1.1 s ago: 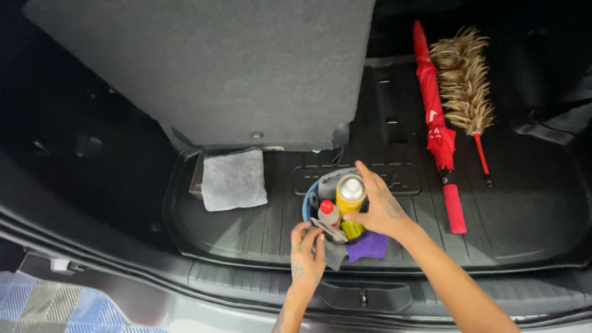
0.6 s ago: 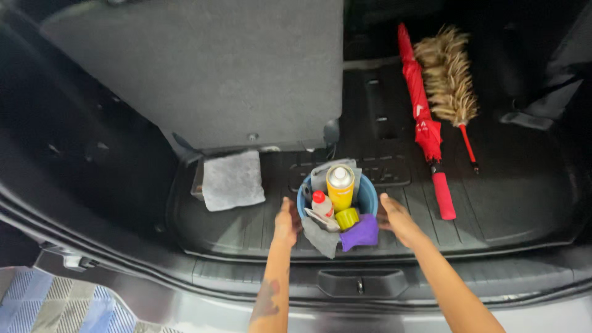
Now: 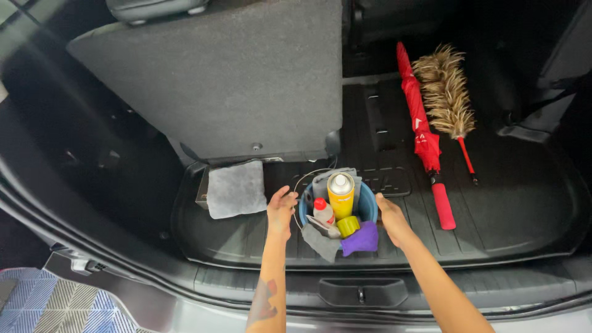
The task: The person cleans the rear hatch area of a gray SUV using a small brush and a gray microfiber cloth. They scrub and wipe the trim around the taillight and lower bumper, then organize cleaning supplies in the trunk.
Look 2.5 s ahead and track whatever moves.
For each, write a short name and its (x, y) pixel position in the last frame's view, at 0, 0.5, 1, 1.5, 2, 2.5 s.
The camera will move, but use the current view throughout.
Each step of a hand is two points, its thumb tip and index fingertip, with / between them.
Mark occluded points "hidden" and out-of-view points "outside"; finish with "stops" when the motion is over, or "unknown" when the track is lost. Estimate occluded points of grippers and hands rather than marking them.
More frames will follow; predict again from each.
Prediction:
blue bucket of cleaning supplies: (339, 213) (341, 211) (335, 217) (328, 232) (331, 298) outside
left hand: (295, 191)/(292, 182) (329, 181)/(331, 185) (321, 180)/(323, 185) (302, 199)/(304, 201) (281, 261)/(288, 270) outside
right hand: (377, 191)/(364, 196) (405, 262)/(396, 256) (387, 307)/(382, 293) (401, 269)/(399, 258) (418, 224)/(422, 208) (417, 315)/(428, 313)

